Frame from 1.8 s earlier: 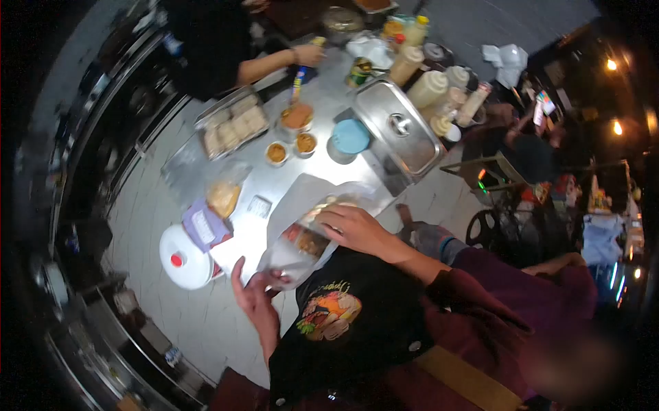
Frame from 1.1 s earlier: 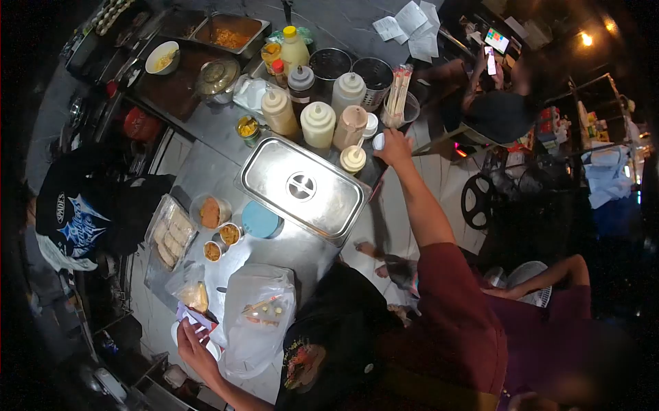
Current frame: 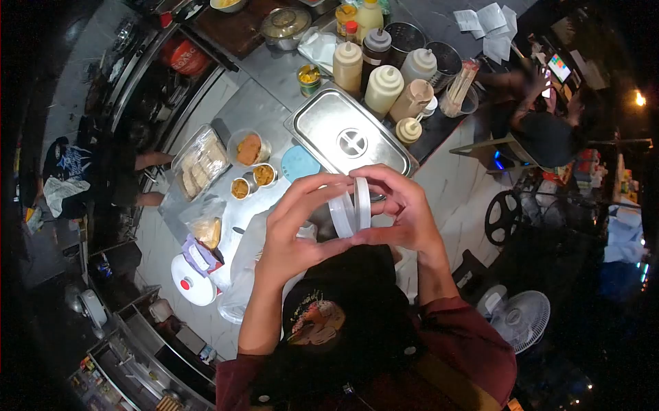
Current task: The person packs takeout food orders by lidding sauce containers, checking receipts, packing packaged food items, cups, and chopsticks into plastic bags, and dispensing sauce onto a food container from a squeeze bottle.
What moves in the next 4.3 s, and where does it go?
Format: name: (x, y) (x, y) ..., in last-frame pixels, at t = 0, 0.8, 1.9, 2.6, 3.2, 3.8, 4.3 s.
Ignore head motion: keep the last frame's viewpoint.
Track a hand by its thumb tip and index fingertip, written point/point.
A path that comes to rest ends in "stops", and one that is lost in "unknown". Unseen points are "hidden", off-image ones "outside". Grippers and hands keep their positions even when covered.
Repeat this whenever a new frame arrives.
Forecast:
round white plastic lid: hidden hidden hidden (260, 269) (213, 261) (231, 192) (239, 193)
round white plastic lid: hidden hidden hidden (269, 256) (228, 252) (263, 175) (259, 178)
small stack of white plastic lids: (352, 209) (371, 205) (456, 132) hidden hidden hidden hidden
left hand: (353, 237)/(349, 187) (375, 233)/(375, 189) (314, 235)/(307, 214) (259, 273)/(266, 273) (207, 266)/(212, 262) (225, 183)/(225, 179) (233, 184)/(233, 181)
right hand: (354, 240)/(352, 173) (383, 236)/(378, 174) (443, 135)/(461, 123) (263, 286)/(241, 257) (220, 271)/(209, 244) (256, 191)/(258, 167) (249, 193)/(252, 169)

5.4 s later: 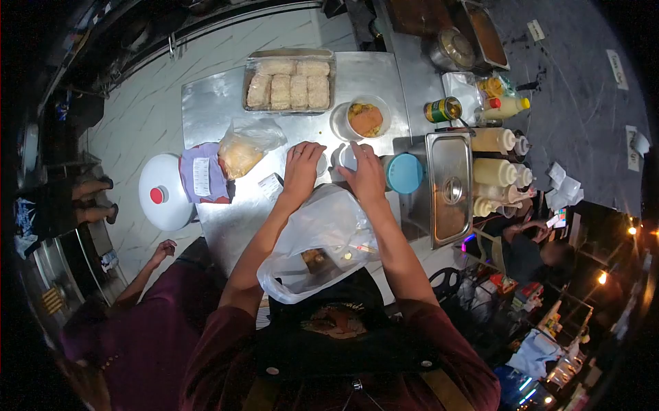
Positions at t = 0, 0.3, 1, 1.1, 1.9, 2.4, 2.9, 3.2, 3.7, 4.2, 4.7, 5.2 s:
small clear cup of sauce: (318, 165) (318, 165) hidden hidden (341, 173) (383, 248) (454, 306) (488, 333) (480, 375) (423, 347) (394, 332) (346, 285)
round white plastic lid: (317, 163) (318, 163) hidden hidden (335, 170) (396, 253) (470, 316) (506, 338) (486, 389) (423, 377) (397, 351) (330, 298)
left hand: (314, 162)/(324, 148) (313, 162)/(325, 148) (333, 164)/(328, 148) (333, 165)/(327, 148) (346, 178)/(349, 146) (445, 280)/(426, 182) (463, 356)/(491, 302) (448, 385)/(492, 383) outside (449, 380)/(452, 361) (416, 341)/(395, 327) (319, 288)/(320, 256)
right hand: (342, 171)/(356, 144) (342, 172)/(354, 145) (338, 163)/(338, 150) (337, 164)/(337, 150) (341, 194)/(348, 141) (358, 278)/(370, 217) (443, 370)/(418, 316) (462, 393)/(458, 347) outside/(444, 406) (402, 385)/(416, 352) (388, 373)/(385, 340) (346, 333)/(342, 261)

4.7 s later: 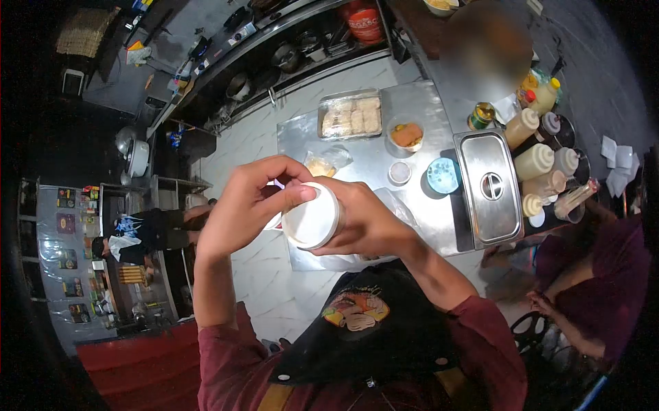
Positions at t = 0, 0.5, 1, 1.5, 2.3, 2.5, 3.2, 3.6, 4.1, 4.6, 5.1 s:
small clear cup of sauce: (326, 219) (325, 208) (297, 216) (287, 226) (290, 250) (289, 251) (274, 250) (277, 247) (283, 249) stops
round white plastic lid: (310, 215) (309, 208) (296, 212) (285, 223) (290, 248) (288, 249) (273, 248) (277, 245) (282, 248) stops
left hand: (309, 192)/(306, 188) (299, 194)/(316, 190) (280, 204)/(296, 199) (274, 201)/(282, 212) (285, 248)/(285, 246) (285, 252)/(285, 239) (274, 244)/(275, 234) (278, 242)/(278, 231) (286, 244)/(284, 232) stops
right hand: (313, 253)/(299, 196) (313, 236)/(314, 179) (305, 208)/(311, 189) (293, 218)/(297, 210) (290, 236)/(295, 235) (288, 239)/(293, 239) (275, 248)/(278, 229) (279, 243)/(282, 227) (286, 237)/(285, 229) (286, 246)/(287, 224) (279, 258)/(265, 231)

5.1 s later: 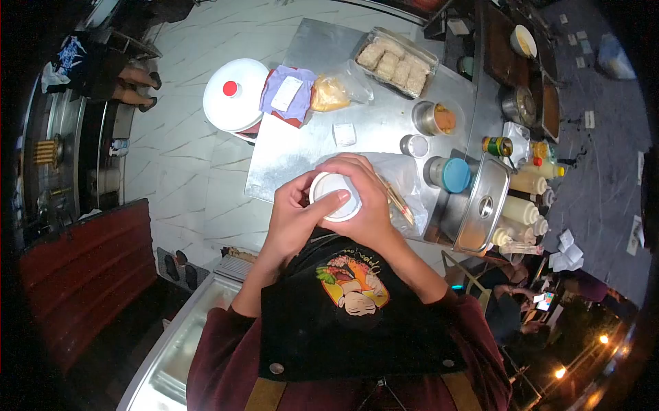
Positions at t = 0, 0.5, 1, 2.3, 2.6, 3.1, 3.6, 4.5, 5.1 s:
small clear cup of sauce: (336, 200) (335, 199) (332, 194) (463, 191) (587, 190) hidden hidden hidden hidden
round white plastic lid: (336, 196) (334, 195) (331, 190) (467, 181) (609, 187) hidden hidden hidden hidden
left hand: (341, 197)/(341, 179) (348, 204)/(346, 179) (347, 198)/(344, 179) (464, 212)/(478, 184) (596, 211)/(617, 197) unknown
right hand: (319, 212)/(324, 169) (320, 212)/(321, 168) (326, 214)/(328, 162) (443, 201)/(466, 166) (574, 209)/(602, 155) unknown

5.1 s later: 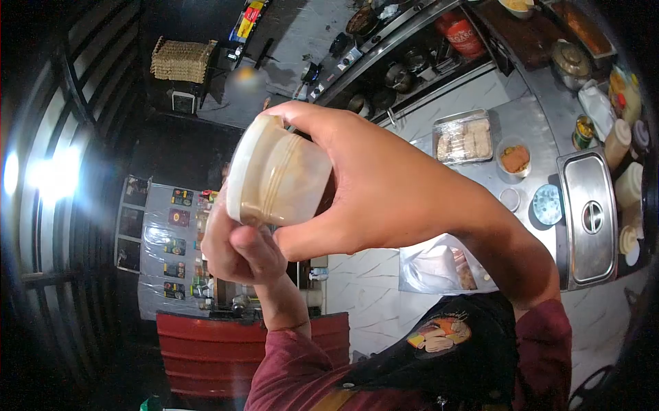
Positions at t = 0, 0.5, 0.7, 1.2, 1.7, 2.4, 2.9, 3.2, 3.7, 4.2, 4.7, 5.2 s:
white plastic takeout bag with food: (443, 265) (443, 265) (443, 265) (443, 265) (482, 256) (475, 262) (475, 262) (475, 262) (475, 262) (475, 262) hidden hidden
small clear cup of sauce: (292, 178) (346, 202) (384, 220) (431, 252) (446, 261) (360, 272) (374, 306) (375, 292) (439, 235) (603, 314) hidden hidden
round white plastic lid: (250, 169) (320, 198) (365, 217) (426, 248) (446, 258) (360, 270) (374, 304) (376, 289) (440, 233) (606, 312) hidden hidden
white paper receipt: hidden hidden hidden hidden hidden (438, 258) (438, 258) (473, 273) (557, 308) (601, 330) hidden hidden
left hand: (236, 233)/(229, 178) (296, 225)/(308, 209) (365, 229)/(359, 216) (425, 242)/(411, 214) (447, 253)/(454, 249) (355, 266)/(365, 264) (371, 300)/(377, 299) (374, 286)/(379, 284) (442, 228)/(448, 224) (611, 310)/(610, 304) unknown
right hand: (284, 241)/(273, 143) (335, 252)/(303, 155) (368, 258)/(330, 169) (422, 263)/(414, 200) (511, 285)/(525, 253) (412, 232)/(415, 226) (415, 236)/(420, 234) (397, 259)/(387, 248) (562, 317)/(566, 310) (610, 325)/(607, 331) unknown

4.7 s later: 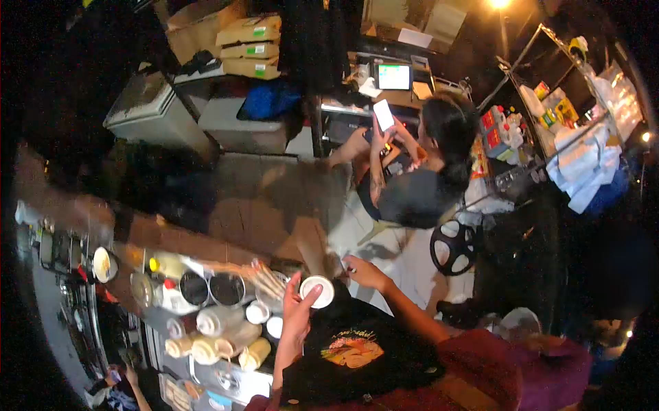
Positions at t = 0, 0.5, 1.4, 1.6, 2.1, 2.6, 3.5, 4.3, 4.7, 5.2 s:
small clear cup of sauce: (316, 294) (290, 209) (303, 129) (330, 110) (347, 100) (346, 99) (341, 99) (342, 98) (338, 94) (338, 93)
round white plastic lid: (316, 292) (290, 207) (304, 128) (331, 108) (347, 100) (346, 98) (342, 98) (342, 97) (338, 93) (338, 92)
white paper receipt: (341, 266) (333, 100) hidden hidden hidden hidden hidden hidden hidden hidden
left hand: (318, 287)/(301, 273) (291, 201)/(283, 202) (300, 122)/(301, 130) (329, 106)/(330, 113) (345, 96)/(348, 101) (347, 93)/(347, 101) (342, 90)/(342, 97) (344, 89)/(342, 92) (340, 85)/(338, 85) (339, 85)/(338, 89)
right hand: (343, 274)/(344, 262) (344, 94)/(343, 95) (349, 88)/(350, 91) (347, 83)/(346, 88) (349, 97)/(346, 102) (347, 105)/(345, 108) (348, 100)/(350, 99) (344, 90)/(340, 91) (340, 100)/(340, 94) (347, 94)/(343, 92)

